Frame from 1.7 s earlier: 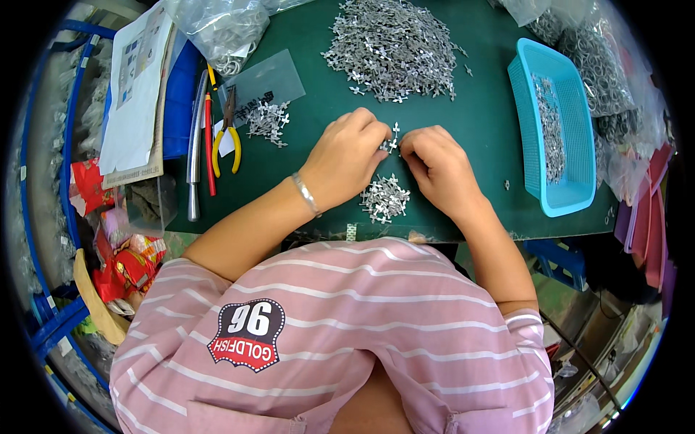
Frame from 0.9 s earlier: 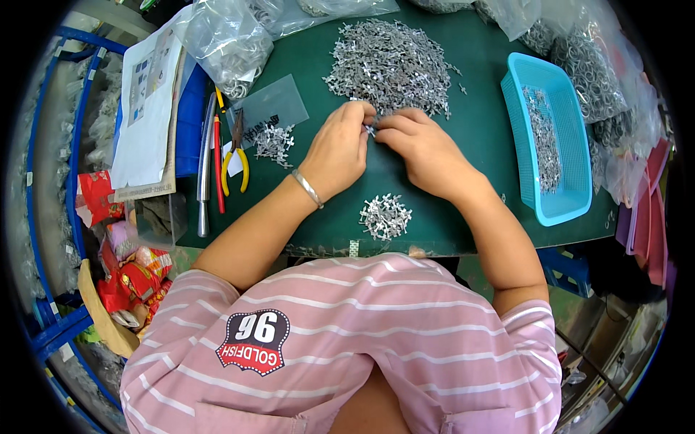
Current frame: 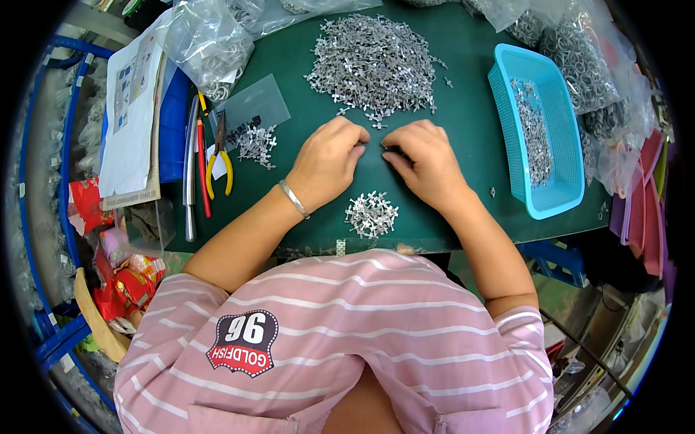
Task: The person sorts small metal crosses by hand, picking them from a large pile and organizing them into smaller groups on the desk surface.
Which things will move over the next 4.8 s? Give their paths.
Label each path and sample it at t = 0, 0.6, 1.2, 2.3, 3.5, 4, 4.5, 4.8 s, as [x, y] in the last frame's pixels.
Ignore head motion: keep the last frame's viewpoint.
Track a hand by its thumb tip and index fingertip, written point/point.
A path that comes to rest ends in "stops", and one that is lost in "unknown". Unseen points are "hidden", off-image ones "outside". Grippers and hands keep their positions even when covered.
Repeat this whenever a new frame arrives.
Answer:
left hand: [361, 149]/[363, 140] [267, 142]/[258, 134] [370, 152]/[373, 137] [380, 154]/[378, 150] [358, 158]/[361, 148] [371, 143]/[376, 134] [253, 130]/[252, 123] [253, 145]/[253, 132]
right hand: [391, 152]/[393, 146] [392, 136]/[373, 125] [419, 161]/[411, 142] [407, 139]/[407, 134] [405, 134]/[404, 127] [406, 135]/[401, 130] [397, 153]/[393, 148] [395, 142]/[392, 136]

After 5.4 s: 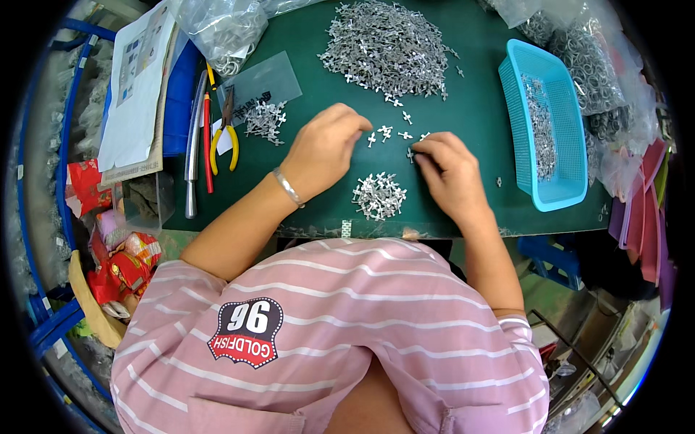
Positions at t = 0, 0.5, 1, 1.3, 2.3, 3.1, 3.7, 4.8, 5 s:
left hand: [358, 133]/[364, 130] [365, 145]/[369, 139] [380, 139]/[387, 137] [372, 137]/[377, 134] [379, 144]/[383, 141] [380, 149]/[381, 147] [353, 141]/[357, 135] [385, 117]/[388, 109] [374, 131]/[374, 123]
right hand: [422, 156]/[418, 148] [421, 150]/[421, 145] [414, 147]/[412, 142] [432, 147]/[428, 142] [427, 149]/[427, 145] [419, 156]/[418, 152] [404, 137]/[404, 130] [422, 133]/[411, 123] [406, 120]/[387, 104]

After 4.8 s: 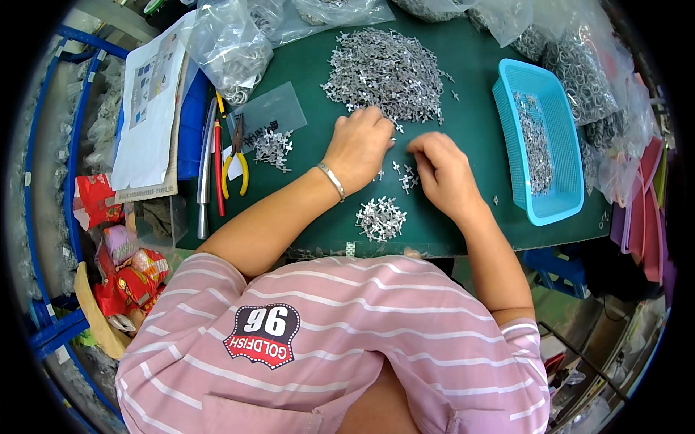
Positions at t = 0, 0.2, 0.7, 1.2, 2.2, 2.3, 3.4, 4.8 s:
left hand: [386, 142]/[389, 135] [376, 156]/[376, 148] [377, 157]/[372, 150] [373, 154]/[372, 148] [386, 138]/[384, 135] [386, 137]/[383, 134] [370, 148]/[375, 142] [405, 148]/[409, 143]
right hand: [421, 157]/[410, 148] [405, 145]/[388, 131] [417, 144]/[415, 137] [399, 138]/[390, 131] [413, 133]/[414, 124] [417, 132]/[418, 123] [412, 140]/[407, 130] [436, 147]/[434, 137]

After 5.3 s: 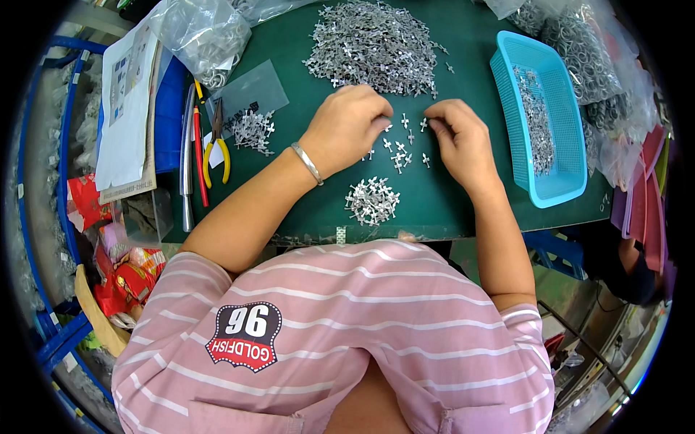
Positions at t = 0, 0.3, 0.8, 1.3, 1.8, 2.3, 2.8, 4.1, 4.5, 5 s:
small silver metal cross: hidden hidden hidden hidden hidden [405, 136] [419, 126] stops
small silver metal cross: hidden hidden hidden hidden hidden [346, 133] [350, 133] [349, 152] stops
left hand: [383, 119]/[384, 116] [380, 118]/[377, 115] [368, 115]/[370, 110] [367, 116]/[368, 112] [397, 127]/[396, 120] [336, 128]/[338, 119] [342, 131]/[341, 129] [336, 147]/[337, 143] [340, 149]/[339, 144] [343, 149]/[345, 144]
right hand: [432, 122]/[429, 116] [413, 122]/[412, 113] [408, 121]/[404, 118] [428, 114]/[429, 105] [408, 125]/[412, 115] [417, 137]/[415, 132] [426, 134]/[429, 130] [392, 148]/[388, 144] [394, 152]/[391, 148] [402, 150]/[400, 146]

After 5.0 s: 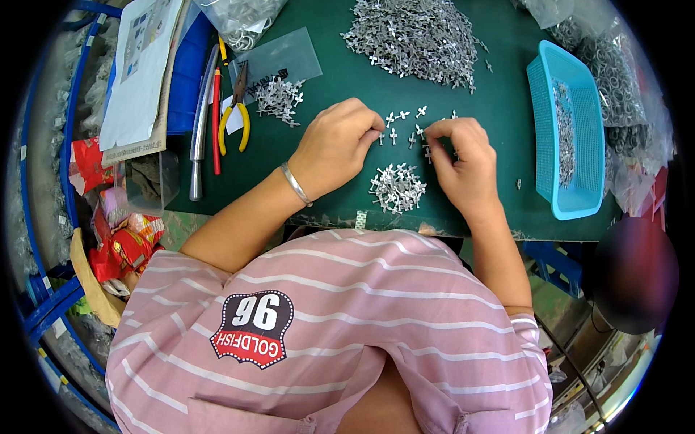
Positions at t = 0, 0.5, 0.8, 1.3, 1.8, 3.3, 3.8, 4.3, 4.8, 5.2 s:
left hand: [373, 130]/[376, 126] [376, 138]/[376, 131] [372, 131]/[376, 127] [371, 145]/[371, 142] [386, 117]/[389, 110] [402, 167]/[410, 155] [392, 130]/[394, 122] [395, 150]/[399, 146] [420, 152]/[425, 143] [402, 137]/[405, 127]
right hand: [433, 140]/[434, 136] [415, 151]/[415, 148] [420, 146]/[421, 144] [407, 146]/[408, 143] [413, 125]/[413, 122] [426, 188]/[426, 185] [444, 182]/[443, 177] [429, 164]/[427, 160] [448, 171]/[450, 166] [439, 160]/[441, 157]

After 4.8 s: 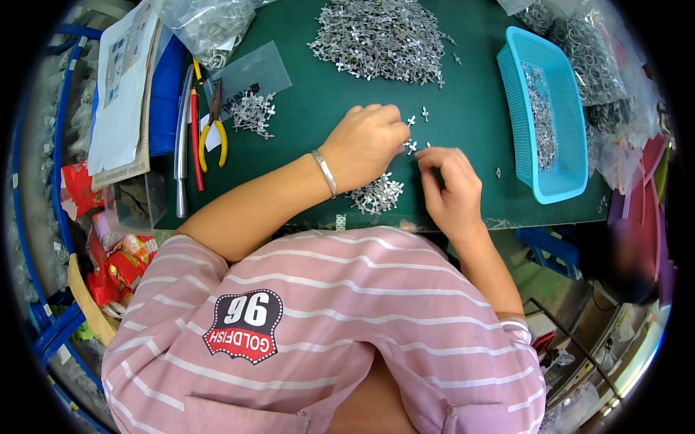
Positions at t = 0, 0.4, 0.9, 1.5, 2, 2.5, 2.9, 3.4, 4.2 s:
small silver metal cross: [425, 113] [425, 113] [425, 113] [425, 113] [411, 155] hidden hidden hidden hidden
small silver metal cross: [410, 120] [410, 120] [410, 120] [410, 120] [394, 152] hidden hidden hidden hidden
left hand: [395, 151]/[399, 143] [375, 138]/[377, 128] [385, 130]/[388, 125] [372, 163]/[374, 158] [383, 151]/[385, 146] [356, 96]/[362, 74] [368, 110]/[376, 89] [374, 118]/[380, 108] [363, 129]/[363, 122]
right hand: [424, 167]/[424, 163] [414, 157]/[415, 154] [415, 144]/[412, 139] [432, 145]/[430, 140] [426, 157]/[427, 155] [417, 137]/[407, 128] [415, 110]/[394, 92] [407, 126]/[398, 118] [402, 135]/[403, 130]

